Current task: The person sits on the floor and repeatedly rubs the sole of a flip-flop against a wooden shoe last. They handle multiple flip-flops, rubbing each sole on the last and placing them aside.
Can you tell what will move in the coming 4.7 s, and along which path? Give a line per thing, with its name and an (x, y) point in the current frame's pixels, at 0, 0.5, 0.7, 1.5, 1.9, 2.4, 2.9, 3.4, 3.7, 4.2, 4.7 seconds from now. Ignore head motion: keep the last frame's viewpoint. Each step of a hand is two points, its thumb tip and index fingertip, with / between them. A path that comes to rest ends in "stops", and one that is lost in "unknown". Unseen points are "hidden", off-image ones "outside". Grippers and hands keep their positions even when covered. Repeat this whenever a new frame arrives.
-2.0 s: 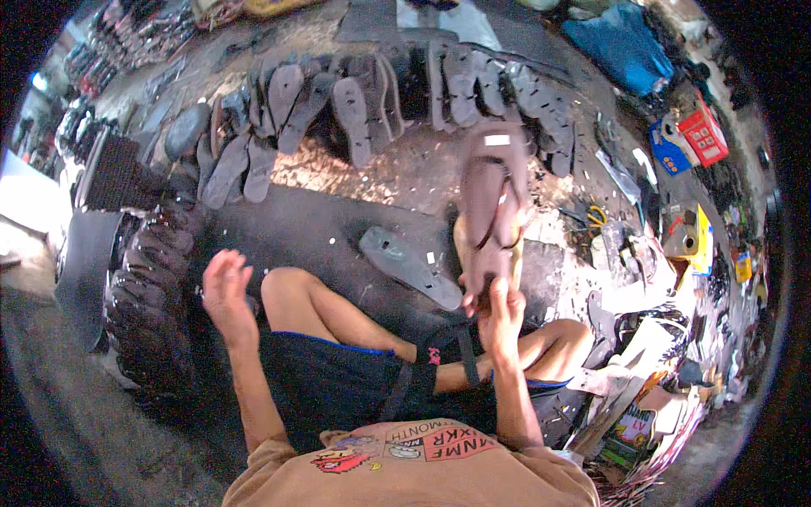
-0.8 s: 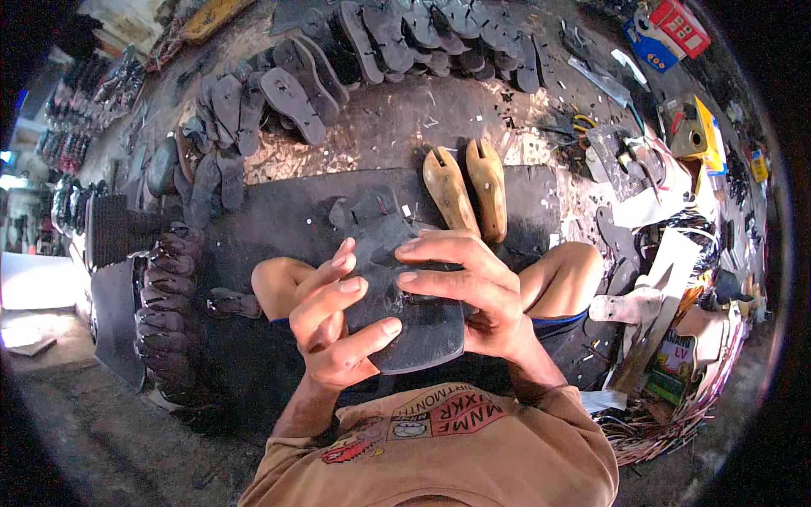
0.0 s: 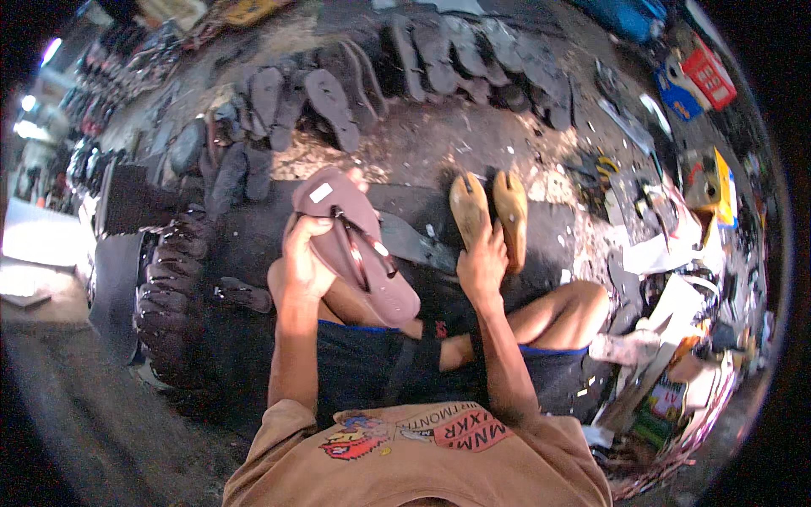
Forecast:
wooden shoe last with dark stain: (470, 213) (405, 285) (389, 276) (394, 268) (387, 303) (417, 290) (452, 284) (440, 242) (404, 302) (465, 207) (465, 207)
brown flip-flop with gray sole: (356, 246) (323, 220) (333, 212) (362, 243) (411, 281) (426, 249) (411, 271) (420, 223) (362, 201) (409, 293) (323, 310)
left hand: (323, 220)/(337, 171) (304, 186)/(287, 156) (338, 204)/(327, 171) (346, 238)/(348, 215) (353, 281)/(389, 278) (414, 300)/(407, 270) (399, 301)/(403, 310) (405, 276)/(424, 274) (325, 242)/(328, 225) (392, 337)/(375, 307) (301, 350)/(292, 328)
right hand: (469, 248)/(492, 214) (443, 339)/(439, 289) (415, 333)/(428, 286) (413, 312)/(423, 273) (419, 299)/(404, 306) (430, 310)/(418, 300) (452, 352)/(432, 304) (414, 313)/(473, 234) (408, 347)/(444, 279) (443, 282)/(434, 235) (354, 265)/(360, 262)

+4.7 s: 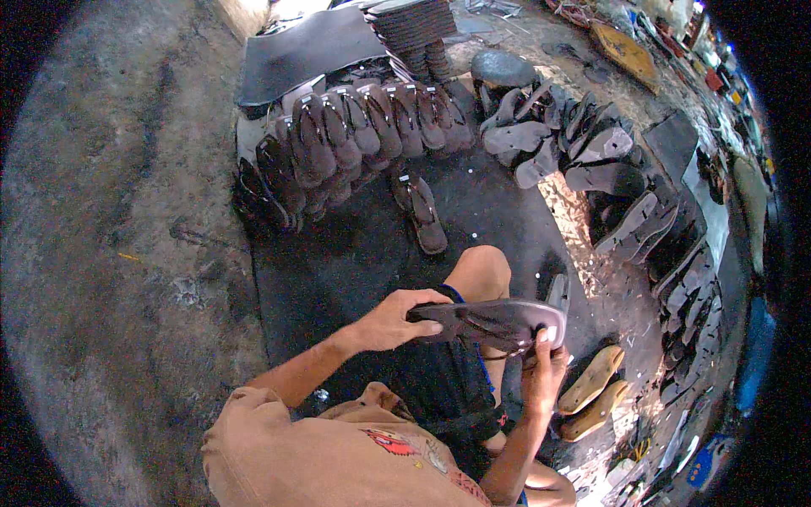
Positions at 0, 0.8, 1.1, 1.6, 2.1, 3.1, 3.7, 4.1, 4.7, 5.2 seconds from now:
wooden shoe last with white sticker: (596, 411) (596, 411) (596, 411) (596, 411) (596, 411) (582, 422) (573, 392) (578, 377) (534, 384) (531, 404)
brown flip-flop with gray sole: (488, 324) (270, 161) hidden hidden hidden hidden hidden hidden hidden hidden
brown flip-flop with gray sole: (556, 294) (561, 322) (593, 334) (589, 401) (577, 417) (556, 292) (571, 286) (568, 302) (539, 376) (557, 381)
left hand: (439, 326)/(454, 303) (291, 177)/(281, 176) (572, 343)/(586, 295) (592, 415)/(605, 412) (583, 411)/(603, 425) (593, 258)/(591, 217) (603, 293)/(613, 254) (604, 325)/(613, 290) (540, 344)/(544, 368) (519, 415)/(542, 386)
right hand: (543, 332)/(538, 328) (550, 354)/(570, 351) (567, 389)/(577, 366) (580, 425)/(595, 422) (576, 442)/(629, 414) (566, 456)/(578, 436) (547, 433)/(569, 411) (540, 413)/(573, 402) (539, 408)/(519, 394) (501, 412)/(502, 397)

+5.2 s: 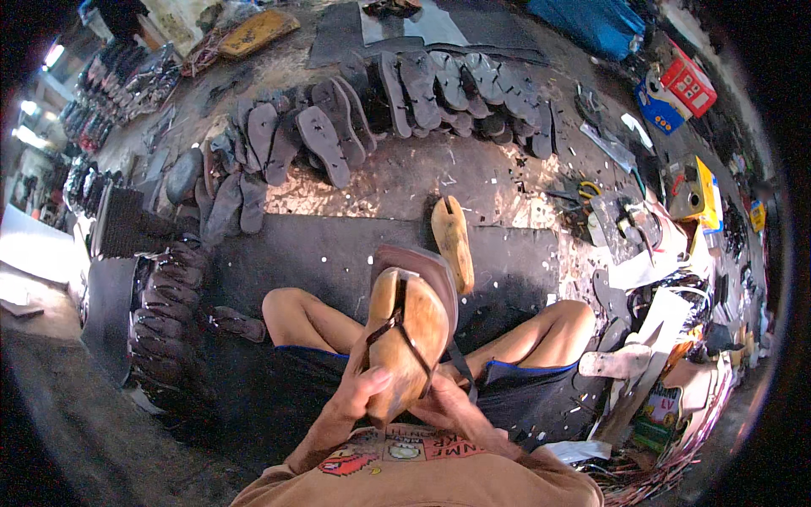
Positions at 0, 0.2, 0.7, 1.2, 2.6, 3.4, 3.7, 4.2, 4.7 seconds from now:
wooden shoe last with white sticker: (403, 340) (388, 314) (432, 338) (399, 299) (489, 240) (485, 249) stops
brown flip-flop with gray sole: (418, 292) (382, 273) (393, 320) (373, 271) (161, 364) hidden hidden hidden hidden
brown flip-flop with gray sole: hidden hidden hidden hidden (261, 201) (274, 220) (364, 233) (397, 303) (423, 350)
brown flip-flop with glue-marked gray sole: hidden hidden hidden hidden (233, 209) (243, 237) (317, 236) (365, 242) (365, 242)
brown flip-flop with gray sole: hidden hidden hidden hidden hidden (221, 229) (302, 207) (337, 206) (337, 206)
left hand: (388, 366)/(394, 320) (385, 320)/(384, 298) (386, 359)/(405, 345) (364, 307)/(409, 297) (163, 372)/(153, 376) (256, 257)/(230, 260) (328, 269)/(295, 239) (362, 288)/(365, 232) (421, 359)/(407, 350)
right hand: (411, 362)/(400, 353) (428, 349)/(434, 321) (437, 401)/(427, 333) (396, 362)/(445, 286) (452, 244)/(455, 219) (274, 242)/(296, 221) (352, 278)/(386, 232) (461, 343)/(416, 314) (433, 351)/(440, 315)

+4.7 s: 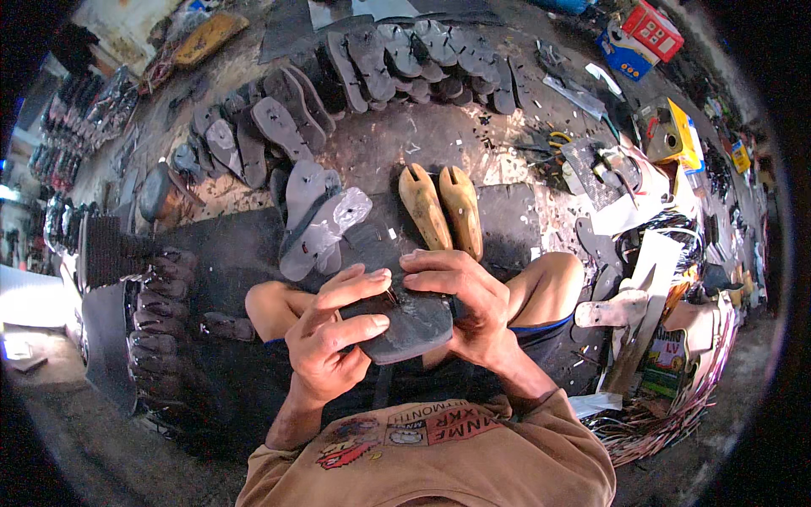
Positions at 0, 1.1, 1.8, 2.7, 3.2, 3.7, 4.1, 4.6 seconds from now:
wooden shoe last with dark stain: (424, 209) (424, 223) (357, 304) (365, 283) (357, 267) (378, 305) (416, 310) (433, 278)
brown flip-flop with gray sole: (395, 317) (317, 248) (285, 230) (299, 225) (316, 245) (388, 264) (438, 256) (396, 261)
left hand: (398, 328)/(379, 320) (268, 207)/(273, 183) (273, 205)/(255, 182) (299, 211)/(283, 178) (317, 217)/(310, 188) (343, 291)/(379, 285) (412, 322)/(401, 282) (384, 290)/(387, 295)
right hand: (412, 318)/(412, 279) (433, 243)/(437, 212) (409, 353)/(398, 305) (410, 328)/(404, 280) (381, 305)/(390, 264) (410, 302)/(401, 312) (436, 333)/(417, 326) (428, 334)/(416, 300)

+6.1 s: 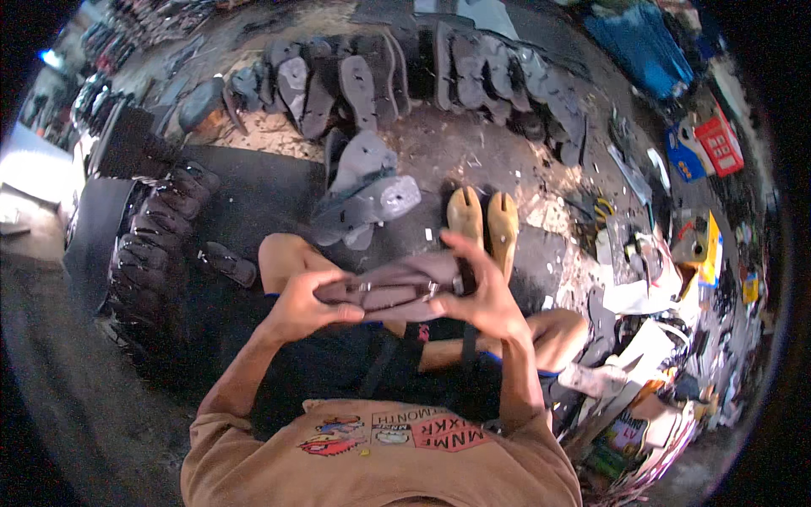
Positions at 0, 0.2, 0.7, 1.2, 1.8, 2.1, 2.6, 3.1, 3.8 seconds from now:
wooden shoe last with white sticker: (502, 233) (502, 233) (502, 233) (502, 233) (502, 233) (502, 233) (502, 233) (502, 233) (409, 278)
brown flip-flop with gray sole: (393, 288) (389, 280) (128, 291) hidden hidden hidden hidden hidden hidden
brown flip-flop with glue-marked gray sole: (370, 208) (370, 208) (370, 208) (369, 198) (424, 239) (438, 239) (444, 296) (376, 226) (327, 188)
left hand: (364, 315)/(357, 287) (358, 318)/(354, 297) (143, 308)/(145, 308) (230, 235)/(231, 218) (388, 194)/(388, 171) (415, 248)/(417, 227) (431, 308)/(440, 298) (362, 206)/(378, 174) (312, 167)/(285, 133)
right hand: (438, 294)/(451, 233) (426, 269)/(428, 252) (379, 180)/(366, 158) (431, 218)/(413, 211) (459, 268)/(444, 247) (474, 265)/(482, 225) (453, 308)/(470, 276) (490, 253)/(516, 227) (441, 308)/(439, 281)

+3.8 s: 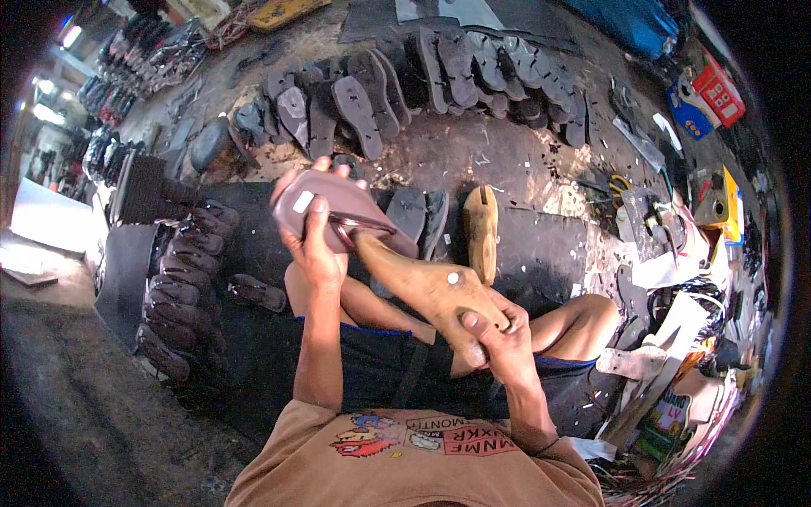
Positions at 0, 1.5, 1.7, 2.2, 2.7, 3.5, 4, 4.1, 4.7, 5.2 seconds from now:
wooden shoe last with white sticker: (431, 292) (410, 297) (411, 299) (408, 309) (428, 280) (452, 281) (496, 260) (541, 233) (490, 228) (490, 228)
brown flip-flop with glue-marked gray sole: (340, 215) (428, 260) (430, 267) (437, 284) (419, 233) (414, 243) (392, 234) (423, 246) (402, 253) (156, 382)
brown flip-flop with gray sole: (404, 215) (404, 215) (404, 215) (404, 215) (404, 215) (404, 215) hidden hidden hidden (423, 259)
left hand: (322, 197)/(292, 169) (377, 271)/(417, 276) (375, 272)/(420, 279) (368, 282)/(419, 287) (431, 275)/(425, 261) (440, 319)/(458, 283) (372, 242)/(420, 243) (388, 258)/(441, 256) (374, 317)/(365, 293) (164, 392)/(165, 394)
right hand: (464, 317)/(462, 290) (446, 304)/(427, 308) (448, 309)/(425, 311) (450, 318)/(438, 334) (443, 334)/(466, 289) (436, 367)/(484, 272) (497, 298)/(534, 245) (522, 253)/(550, 217) (438, 268)/(451, 200) (461, 211)/(466, 199)

